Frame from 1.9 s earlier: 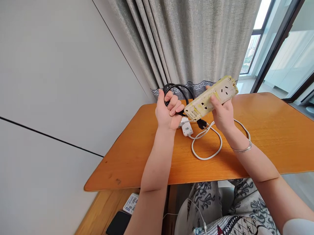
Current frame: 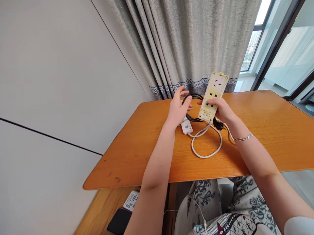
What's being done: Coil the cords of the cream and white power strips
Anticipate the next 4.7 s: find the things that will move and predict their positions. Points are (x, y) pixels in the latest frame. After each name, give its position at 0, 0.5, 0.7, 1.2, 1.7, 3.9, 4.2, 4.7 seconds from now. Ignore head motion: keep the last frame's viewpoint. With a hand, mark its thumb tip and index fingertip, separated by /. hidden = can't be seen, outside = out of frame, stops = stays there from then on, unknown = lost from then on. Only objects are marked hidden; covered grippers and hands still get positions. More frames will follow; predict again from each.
cream power strip with black cord: (213, 98) (212, 96) (213, 97) (199, 110) (202, 109) (243, 104) (242, 104) (245, 103)
left hand: (192, 97)/(188, 90) (192, 95)/(188, 98) (188, 92)/(185, 96) (203, 106)/(197, 108) (189, 96)/(198, 100) (209, 121)/(208, 120) (208, 124)/(209, 122) (208, 125)/(209, 123)
right hand: (206, 101)/(203, 99) (208, 98)/(203, 97) (208, 94)/(203, 98) (200, 104)/(195, 103) (199, 100)/(195, 107) (249, 103)/(245, 103) (248, 102)/(245, 99) (247, 110)/(244, 109)

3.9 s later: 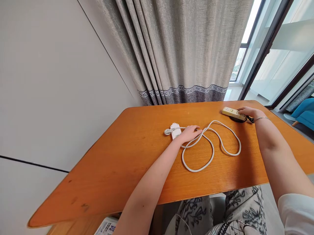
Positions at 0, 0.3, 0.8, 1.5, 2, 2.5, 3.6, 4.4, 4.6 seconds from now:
white power strip with white cord: (176, 131) (176, 131) (176, 131) (175, 130) (176, 130) (189, 131) (124, 106) (177, 133) (174, 125)
left hand: (201, 130)/(200, 129) (200, 133)/(201, 131) (200, 134)/(201, 132) (201, 135)/(199, 136) (199, 142)/(196, 141) (197, 123)/(192, 121) unknown
right hand: (239, 112)/(235, 112) (238, 111)/(235, 108) (237, 119)/(235, 117) (212, 121)/(209, 118) (198, 133)/(199, 131) (206, 107)/(207, 110) (210, 133)/(210, 131) (191, 151)/(187, 149) (197, 126)/(199, 125)

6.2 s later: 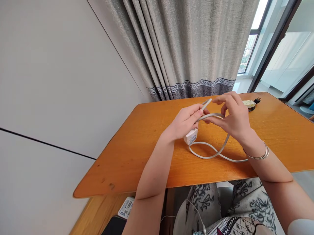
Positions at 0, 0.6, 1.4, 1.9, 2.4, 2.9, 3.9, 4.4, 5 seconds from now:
white power strip with white cord: (191, 135) (188, 133) (193, 137) (195, 138) (197, 131) (190, 123) (197, 110) (175, 104) (191, 143)
left hand: (207, 109)/(208, 115) (184, 98)/(187, 103) (193, 93)/(197, 106) (175, 86)/(181, 104) (155, 84)/(164, 101) (141, 85)/(156, 98) (204, 117)/(212, 106) (184, 100)/(187, 104) (205, 107)/(203, 125)
right hand: (203, 114)/(210, 107) (215, 98)/(207, 101) (212, 98)/(209, 104) (210, 101)/(204, 111) (197, 121)/(192, 119) (204, 121)/(199, 117) (199, 136)/(195, 124) (195, 148)/(185, 131) (210, 107)/(204, 103)

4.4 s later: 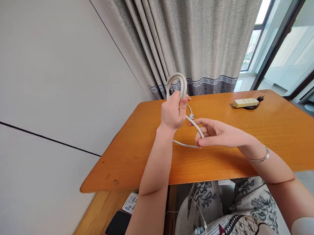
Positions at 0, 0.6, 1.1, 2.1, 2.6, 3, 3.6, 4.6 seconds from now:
white power strip with white cord: (177, 101) (193, 141) (200, 145) (188, 118) (194, 131) (187, 118) (191, 106) (195, 147)
left hand: (186, 97)/(189, 101) (208, 104)/(205, 122) (174, 87)/(180, 105) (153, 78)/(170, 96) (135, 80)/(157, 99) (143, 78)/(163, 96) (199, 107)/(197, 106) (204, 99)/(201, 114)
right hand: (197, 145)/(187, 128) (212, 104)/(206, 100) (210, 105)/(207, 109) (199, 121)/(195, 116) (201, 118)/(196, 112) (204, 119)/(198, 111) (199, 131)/(203, 112) (217, 92)/(205, 98)

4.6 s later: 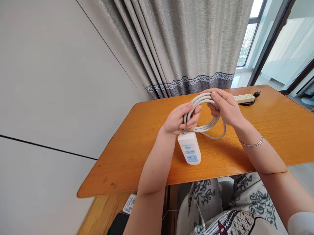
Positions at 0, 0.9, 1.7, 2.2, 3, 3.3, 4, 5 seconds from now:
white power strip with white cord: (189, 148) (178, 122) (182, 98) (172, 132) (190, 147) (191, 144) (199, 126) (209, 116)
left hand: (197, 98)/(195, 113) (99, 79)/(133, 95) (189, 97)/(191, 100) (197, 104)/(190, 112) (179, 91)/(185, 107) (181, 90)/(186, 102) (203, 121)/(200, 117) (193, 96)/(200, 101)
right hand: (209, 91)/(199, 97) (197, 117)/(189, 110) (195, 125)/(189, 126) (206, 122)/(204, 118) (205, 91)/(196, 99) (205, 92)/(199, 100) (216, 86)/(211, 89) (217, 87)/(210, 94)

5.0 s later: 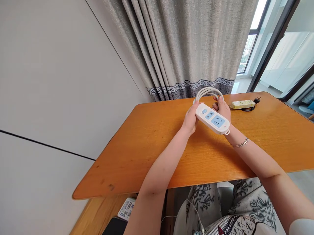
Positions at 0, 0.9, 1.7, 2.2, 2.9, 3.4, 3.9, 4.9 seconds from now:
white power strip with white cord: (212, 119) (206, 101) (229, 116) (270, 122) stops
left hand: (197, 99)/(203, 104) (188, 102)/(194, 101) (219, 123)/(221, 123) (228, 140)/(228, 135) (228, 142)/(229, 138) (223, 135)/(225, 131) (210, 132)/(210, 123) (210, 136)/(209, 123)
right hand: (220, 92)/(212, 99) (207, 102)/(204, 102) (231, 114)/(229, 113) (269, 118)/(267, 122) (266, 114)/(266, 111) (247, 109)/(252, 99) (198, 137)/(194, 127) (199, 147)/(195, 130)

